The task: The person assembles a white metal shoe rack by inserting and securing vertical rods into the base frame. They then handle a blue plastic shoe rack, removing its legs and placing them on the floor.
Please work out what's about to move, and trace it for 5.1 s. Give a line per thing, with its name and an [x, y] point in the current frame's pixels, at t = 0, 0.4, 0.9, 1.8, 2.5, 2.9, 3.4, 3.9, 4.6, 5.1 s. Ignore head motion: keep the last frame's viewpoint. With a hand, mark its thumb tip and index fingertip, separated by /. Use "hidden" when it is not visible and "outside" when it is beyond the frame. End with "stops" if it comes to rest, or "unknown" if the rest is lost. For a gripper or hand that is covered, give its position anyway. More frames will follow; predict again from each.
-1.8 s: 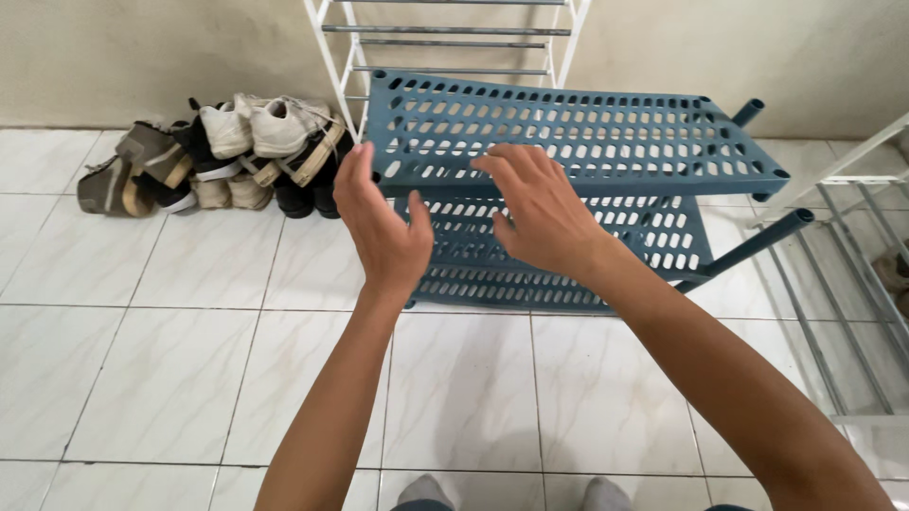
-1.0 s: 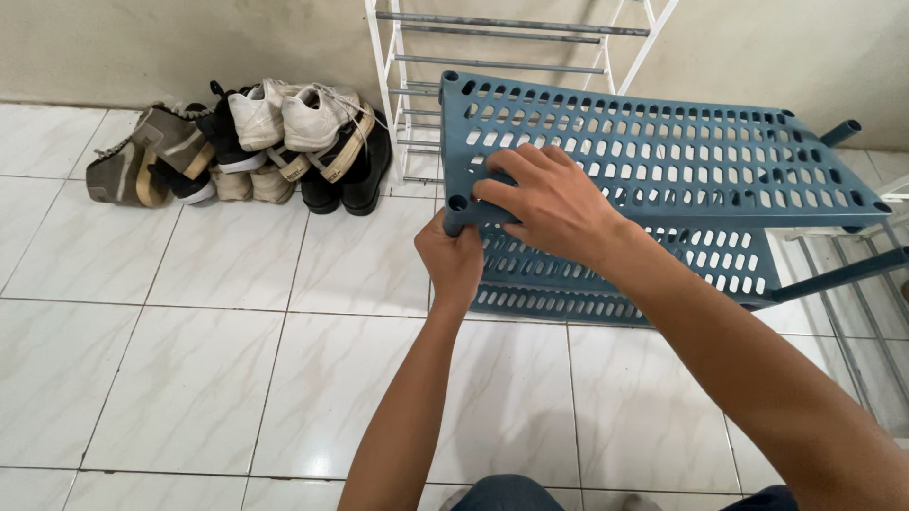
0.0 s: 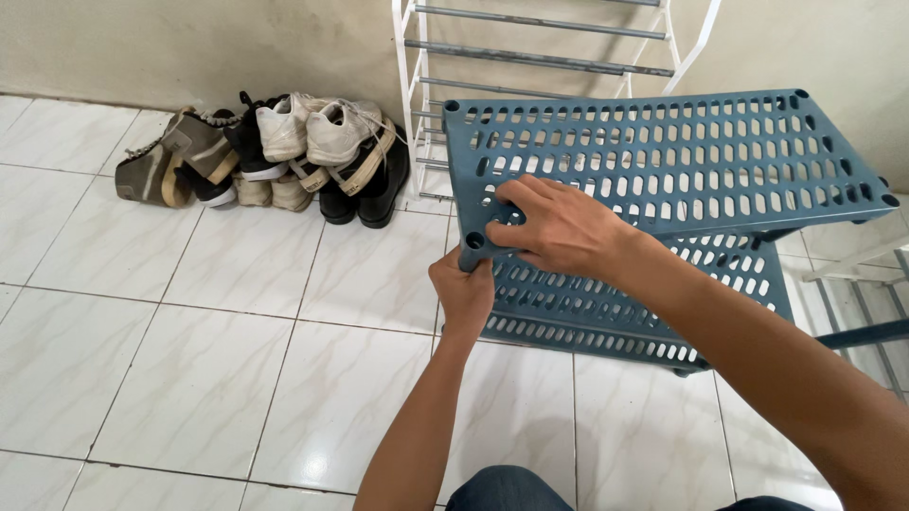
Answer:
blue perforated plastic shelf panel: [660, 163] [647, 141] [670, 151] [703, 164] [742, 186] [723, 138] [720, 145] [699, 163] [661, 226] [588, 246]
left hand: [488, 247]/[490, 265] [505, 260]/[501, 273] [513, 267]/[504, 290] [525, 282]/[508, 288] [504, 252]/[509, 264] [522, 262]/[518, 274] [509, 249]/[501, 274] [503, 211]/[491, 198] [467, 254]/[446, 232] [379, 270]/[333, 234]
right hand: [517, 255]/[496, 236] [524, 249]/[501, 234] [533, 259]/[517, 247] [549, 258]/[530, 242] [541, 253]/[519, 240] [550, 242]/[527, 236] [582, 217]/[571, 198] [555, 287]/[540, 296] [691, 209]/[729, 131] [667, 183]/[677, 169]

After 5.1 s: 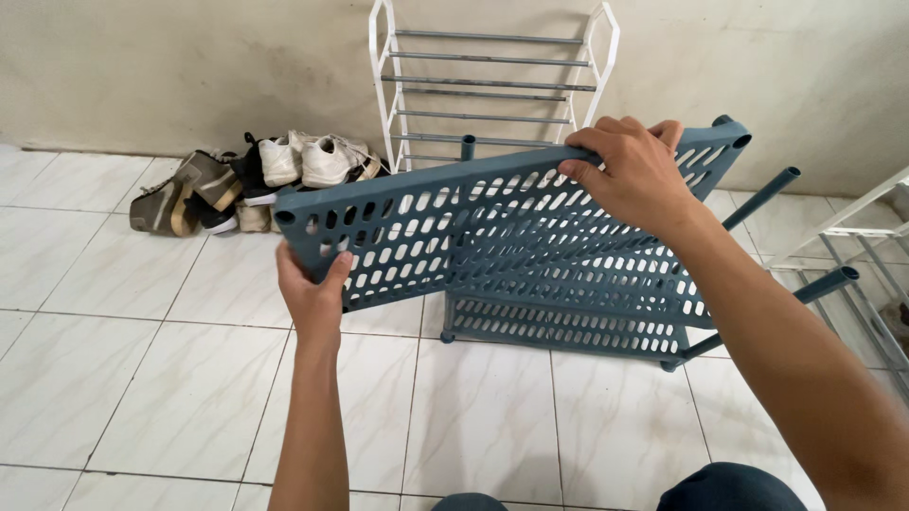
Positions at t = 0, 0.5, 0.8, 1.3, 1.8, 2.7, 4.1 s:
blue perforated plastic shelf panel: [511, 220] [403, 210] [343, 187] [331, 245] [343, 287] [391, 224] [396, 235]
blue plastic leg tube: [446, 248] [446, 248] [446, 248] [446, 248] [446, 248] [446, 248] [515, 254]
left hand: [349, 253]/[311, 228] [397, 186]/[365, 142] [340, 153]/[314, 128] [337, 223]/[316, 214] [373, 261]/[361, 252] [407, 211]/[401, 200] [516, 274]/[515, 267]
right hand: [562, 166]/[572, 157] [427, 143]/[442, 121] [361, 138]/[355, 100] [442, 251]/[466, 222] [460, 277]/[475, 252] [480, 268]/[491, 265] [527, 308]/[519, 281]

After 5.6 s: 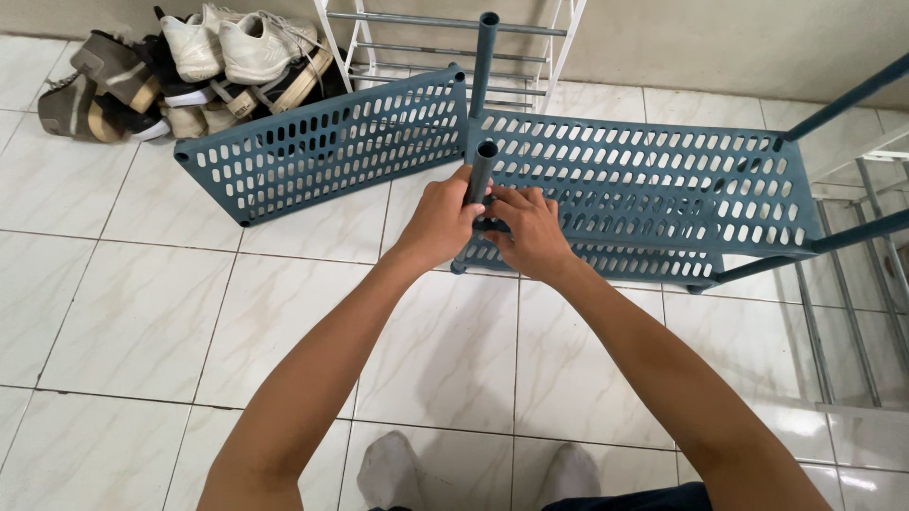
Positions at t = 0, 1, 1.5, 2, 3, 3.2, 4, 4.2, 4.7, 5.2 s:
blue plastic shoe rack: [639, 192] [639, 192] [639, 192] [639, 192] [642, 211] [645, 222] [640, 232] [644, 233] [648, 235] [635, 234]
blue plastic leg tube: [479, 180] [404, 232] [385, 260] [387, 260] [387, 242] stops
blue plastic leg tube: [481, 68] [481, 68] [481, 68] [481, 68] [481, 68] [481, 68] [472, 113] [476, 116] [475, 115] [427, 83]
left hand: [481, 204]/[486, 183] [416, 235]/[402, 230] [392, 264]/[380, 260] [395, 268]/[378, 258] [476, 209]/[460, 175] [473, 217]/[460, 183] [474, 144]/[469, 108] [473, 141]/[479, 122] [477, 141]/[472, 126] [458, 120]/[438, 118]
right hand: [492, 240]/[487, 216] [475, 249]/[465, 205] [478, 247]/[467, 209] [475, 247]/[463, 209] [555, 260]/[517, 223] [548, 268]/[514, 230] [470, 214]/[488, 156] [464, 206]/[483, 153] [460, 206]/[483, 156] [457, 203]/[473, 154]

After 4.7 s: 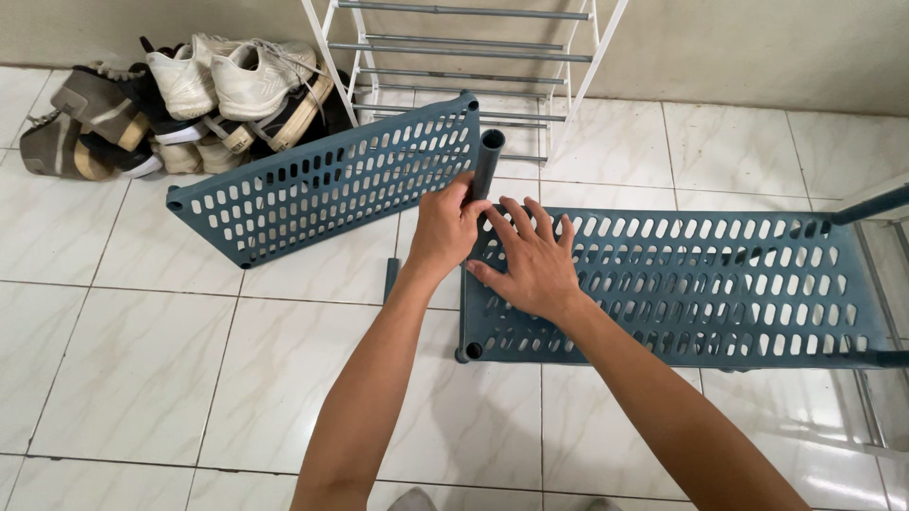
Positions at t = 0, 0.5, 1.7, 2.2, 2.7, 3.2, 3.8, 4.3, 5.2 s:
blue plastic shoe rack: [668, 284] [652, 281] [652, 281] [652, 281] [652, 281] [627, 269] [598, 270] [579, 270] [584, 264]
blue plastic leg tube: [484, 170] [432, 146] [370, 302] [374, 307] [379, 315] [385, 323] stops
blue plastic leg tube: [888, 359] [888, 359] [888, 359] [888, 359] [888, 359] [888, 359] [888, 359] [888, 359] outside
left hand: [487, 199]/[480, 182] [466, 185]/[444, 181] [378, 317]/[368, 312] [380, 308]/[365, 313] [409, 259]/[399, 251] [615, 295]/[605, 260] [607, 304]/[587, 263] [589, 290]/[574, 255] [717, 341]/[751, 293]
right hand: [468, 269]/[492, 211] [465, 267]/[481, 209] [438, 287]/[441, 268] [430, 279]/[431, 256] [524, 229]/[520, 210] [668, 279]/[690, 257] [654, 280]/[667, 252] [673, 279]/[681, 255] [824, 273]/[808, 309]

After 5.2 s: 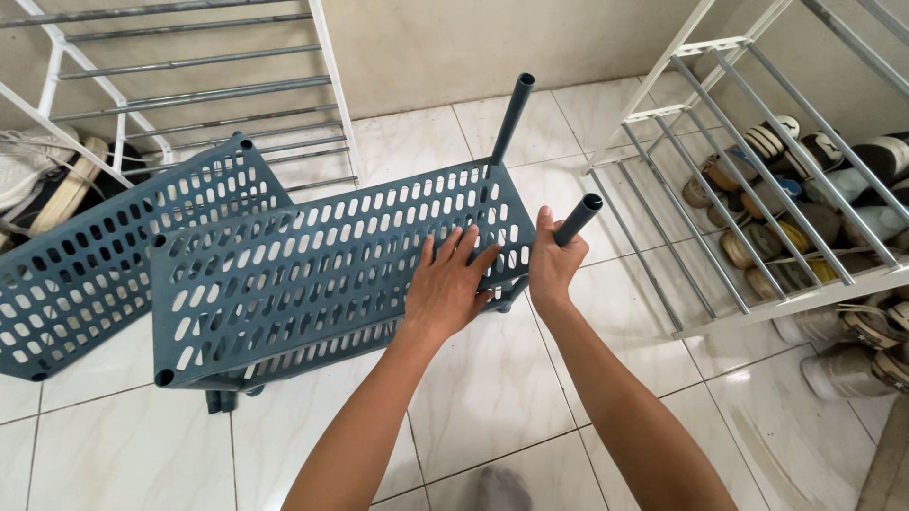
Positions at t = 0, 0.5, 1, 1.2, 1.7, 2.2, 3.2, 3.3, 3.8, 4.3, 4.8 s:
blue plastic shoe rack: [348, 270] [344, 271] [335, 288] [335, 288] [335, 288] [321, 276] [320, 270] [328, 271] [365, 274] [343, 279] [352, 277]
blue plastic leg tube: [571, 227] [587, 191] [503, 204] [407, 202] [93, 275] [131, 370] [166, 384] [182, 396] stops
left hand: [488, 297]/[496, 247] [488, 294]/[494, 247] [487, 273]/[470, 230] [430, 259]/[420, 236] [188, 285]/[162, 273] [166, 395]/[153, 383] [164, 374]/[147, 358] [146, 358]/[129, 339] [307, 274]/[302, 254] [419, 281]/[404, 251] [426, 282]/[412, 255]
right hand: [545, 211]/[544, 245] [545, 203]/[574, 229] [480, 196]/[477, 200] [400, 204]/[402, 208] [171, 267]/[201, 249] [155, 333]/[154, 289] [160, 334]/[152, 291] [179, 325]/[165, 280] [423, 241]/[430, 203] [490, 225]/[514, 198] [499, 232]/[519, 207]

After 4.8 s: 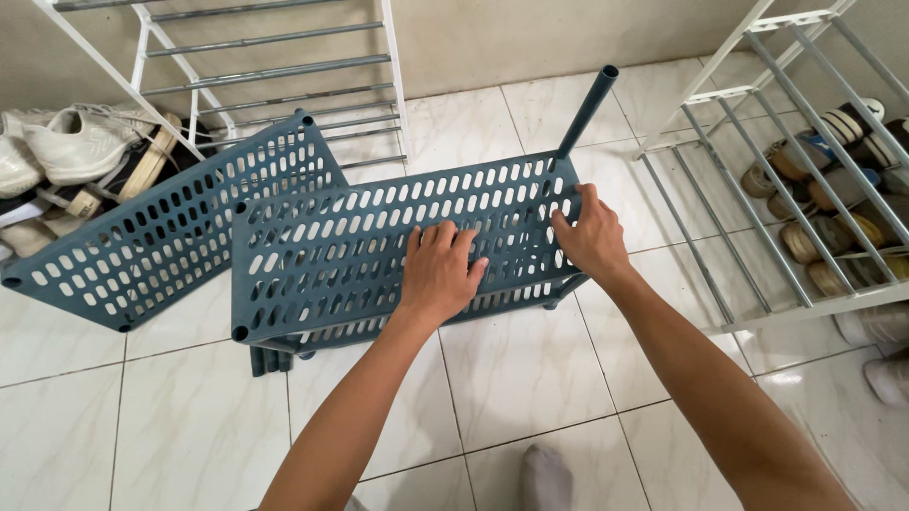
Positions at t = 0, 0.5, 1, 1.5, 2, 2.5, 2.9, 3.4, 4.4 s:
blue plastic shoe rack: [412, 253] [417, 274] [420, 273] [425, 267] [432, 264] [435, 265] [437, 266] [431, 272] [431, 272]
blue plastic leg tube: [587, 112] [587, 112] [602, 130] [608, 132] [608, 130] [608, 126] [610, 126] [548, 133] [228, 224]
left hand: [485, 261]/[471, 234] [488, 250]/[474, 250] [488, 244]/[479, 209] [490, 243]/[481, 209] [490, 243]/[482, 208] [492, 244]/[484, 209] [491, 244]/[483, 210] [492, 240]/[478, 202] [246, 250]/[229, 249]
right hand: [558, 214]/[578, 190] [569, 236]/[592, 209] [568, 156]/[583, 141] [580, 123]/[581, 151] [573, 129]/[579, 154] [574, 134]/[585, 150] [572, 138]/[591, 152] [522, 127]/[523, 148] [264, 287]/[274, 241]

